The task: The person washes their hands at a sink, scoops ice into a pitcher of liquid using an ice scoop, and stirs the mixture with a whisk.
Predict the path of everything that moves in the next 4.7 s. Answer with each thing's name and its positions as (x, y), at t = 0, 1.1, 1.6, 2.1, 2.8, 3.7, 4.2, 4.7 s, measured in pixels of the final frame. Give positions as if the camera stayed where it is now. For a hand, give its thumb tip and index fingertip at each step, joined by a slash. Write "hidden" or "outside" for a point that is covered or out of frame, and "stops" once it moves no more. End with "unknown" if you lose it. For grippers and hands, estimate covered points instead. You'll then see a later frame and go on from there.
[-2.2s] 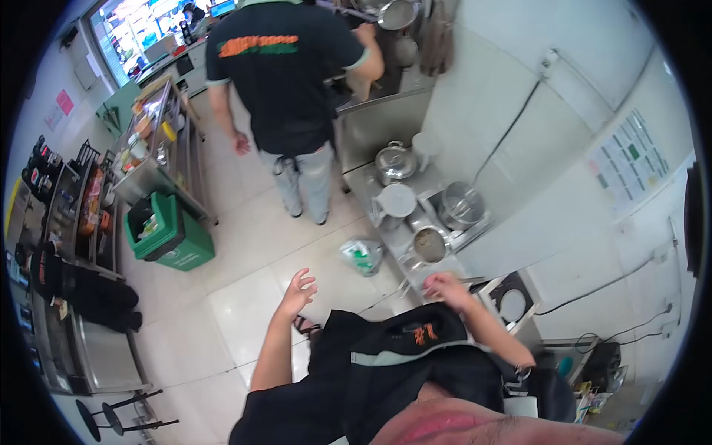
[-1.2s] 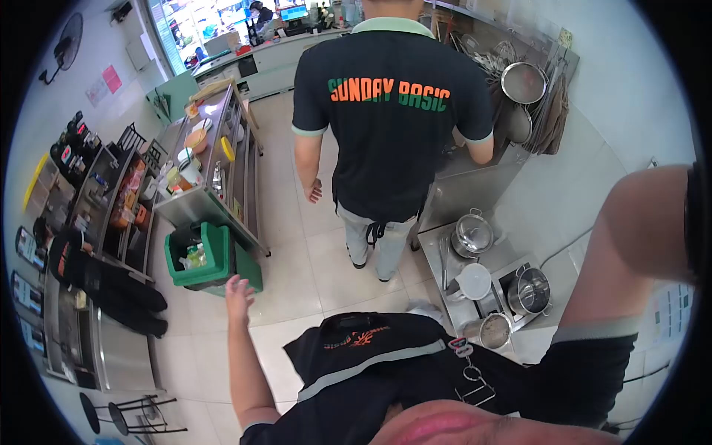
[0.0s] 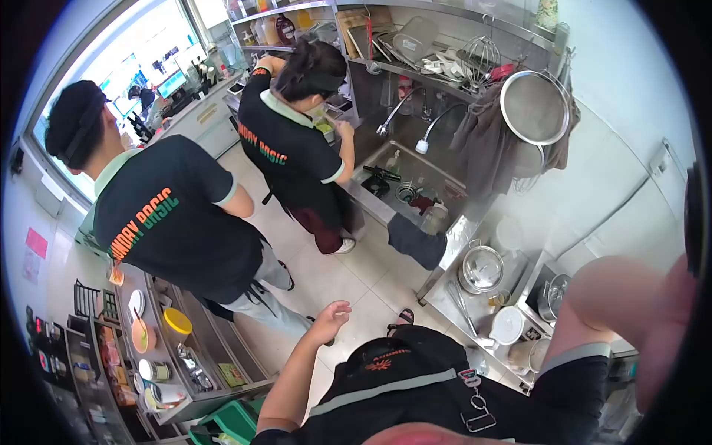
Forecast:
left hand: (348, 317)/(348, 305) (400, 155)/(399, 159) (417, 171)/(420, 180) (404, 165)/(408, 171) (397, 169)/(404, 176) (407, 197)/(404, 186) (414, 182)/(417, 161) (421, 317)/(427, 318)
right hand: (601, 401)/(623, 413) (445, 142)/(451, 147) (415, 174)/(409, 178) (409, 171)/(413, 174) (429, 166)/(431, 168) (416, 201)/(418, 199) (417, 208)/(422, 190) (406, 422)/(408, 425)

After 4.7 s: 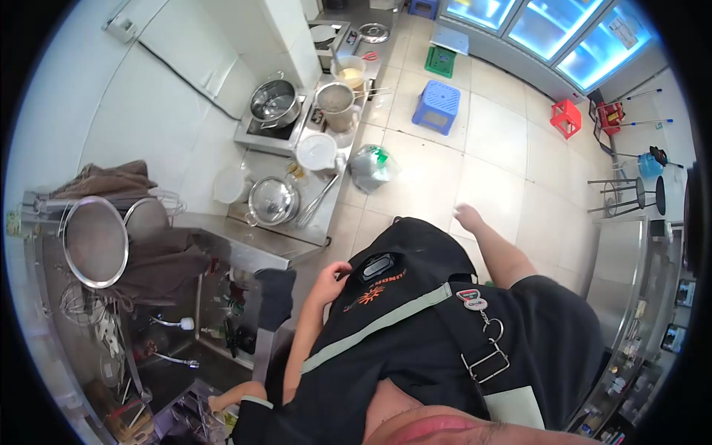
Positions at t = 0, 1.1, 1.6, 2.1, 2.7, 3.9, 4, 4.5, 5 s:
translucent plastic pitcher: (349, 72) (349, 72) (347, 72) (363, 70) (491, 57) (652, 202) (656, 207) (659, 218) (656, 217)
metal ice scoop: hidden hidden hidden hidden hidden hidden hidden (649, 258) (633, 269)
left hand: (347, 272)/(345, 264) (395, 63)/(394, 75) (353, 72)/(353, 85) (369, 74)/(369, 78) (501, 64)/(496, 70) (652, 192)/(649, 191) (656, 196)/(654, 196) (661, 208)/(659, 208) (662, 208)/(658, 207)
right hand: (453, 214)/(454, 208) (539, 178)/(538, 183) (544, 150)/(545, 156) (559, 186)/(557, 185) (507, 212)/(502, 219) (581, 260)/(578, 259) (588, 267)/(584, 267) (645, 275)/(642, 276) (636, 272)/(633, 273)

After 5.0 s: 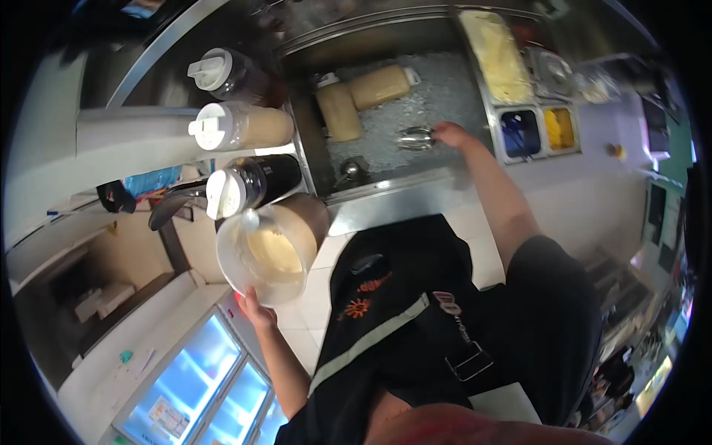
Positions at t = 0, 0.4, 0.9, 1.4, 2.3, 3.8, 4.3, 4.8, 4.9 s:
metal ice scoop: (418, 138) (417, 138) (384, 145) (393, 123) (272, 263) (376, 139) (400, 158) (272, 255) (271, 261)
left hand: (247, 287)/(251, 273) (242, 290)/(244, 273) (233, 293)/(245, 277) (247, 299)/(220, 288) (245, 293)/(229, 266) (245, 284)/(227, 255) (229, 304)/(215, 269) (231, 315)/(217, 271) (231, 309)/(220, 268)
right hand: (428, 132)/(427, 127) (436, 132)/(440, 133) (396, 139)/(395, 135) (427, 121)/(414, 116) (280, 277)/(285, 261) (402, 138)/(393, 131) (441, 173)/(418, 156) (299, 260)/(301, 236) (293, 264)/(296, 242)

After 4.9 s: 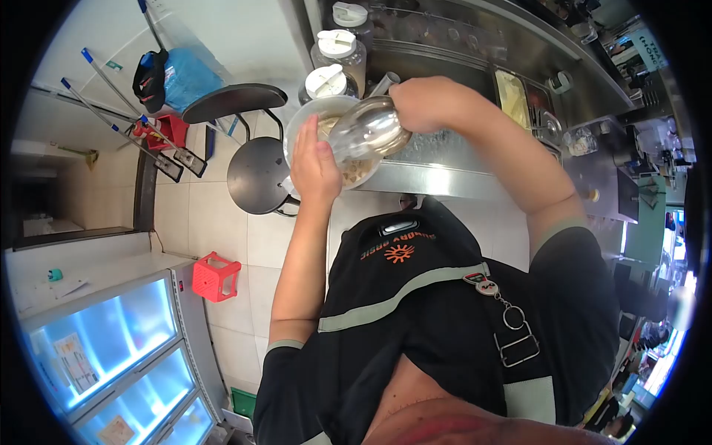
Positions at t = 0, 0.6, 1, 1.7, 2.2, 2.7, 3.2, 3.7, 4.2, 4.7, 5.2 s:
metal ice scoop: (369, 129) (453, 131) (466, 143) (433, 140) (453, 124) (375, 117) (458, 136) (401, 157) (426, 136) (438, 140) (376, 137)
left hand: (324, 139)/(315, 117) (324, 131)/(308, 123) (317, 142)/(295, 130) (331, 132)/(309, 120) (330, 135)/(315, 112) (334, 139)/(318, 116) (335, 133)/(316, 120) (334, 134)/(301, 127) (347, 125)/(317, 114) (331, 141)/(315, 116) (335, 141)/(313, 117)
right hand: (413, 116)/(411, 112) (460, 146)/(468, 136) (466, 152)/(470, 150) (454, 149)/(443, 137) (489, 134)/(466, 121) (423, 127)/(398, 94) (470, 143)/(471, 134) (417, 158)/(412, 147) (450, 141)/(440, 132) (477, 150)/(458, 140) (417, 143)/(397, 104)

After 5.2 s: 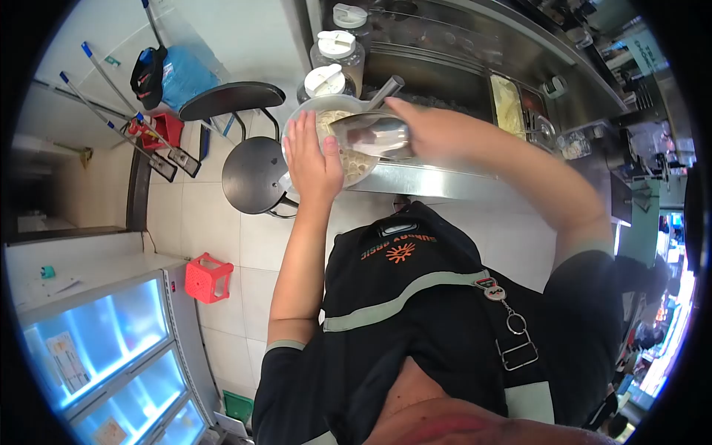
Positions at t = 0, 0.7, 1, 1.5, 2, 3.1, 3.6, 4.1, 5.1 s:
metal whisk: (380, 97) (353, 70) (331, 113) (241, 190) (261, 181) (249, 107) (300, 107) (261, 164) (245, 125)
metal ice scoop: (375, 135) (470, 125) (453, 143) (437, 156) (419, 151) (376, 87) (450, 132) (433, 149) (444, 74)
left hand: (335, 137)/(313, 114) (330, 50)/(327, 43) (271, 90)/(256, 72) (155, 131)/(152, 105) (164, 140)/(174, 169) (195, 48)/(193, 59) (187, 77)/(195, 87) (203, 59)/(212, 64) (124, 98)/(139, 98)
right hand: (415, 141)/(396, 102) (482, 146)/(481, 130) (464, 150)/(461, 140) (438, 165)/(445, 155) (433, 158)/(426, 152) (412, 69)/(401, 68) (468, 140)/(464, 137) (440, 159)/(439, 155) (481, 79)/(453, 65)

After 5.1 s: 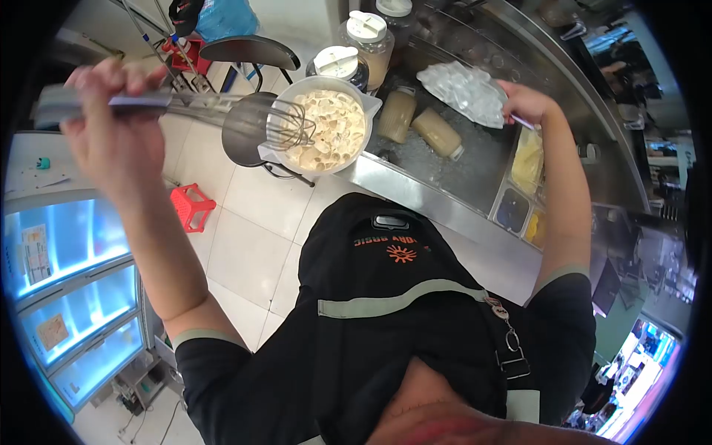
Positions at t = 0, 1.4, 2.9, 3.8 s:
metal whisk: (184, 109) (345, 99) (295, 111) (298, 114)
left hand: (85, 83)/(99, 80) (347, 105)/(342, 86) (283, 138)/(285, 112) (284, 138)/(284, 113)
right hand: (504, 114)/(482, 89) (417, 108)/(421, 73) (300, 80)/(304, 98) (307, 83)/(309, 101)

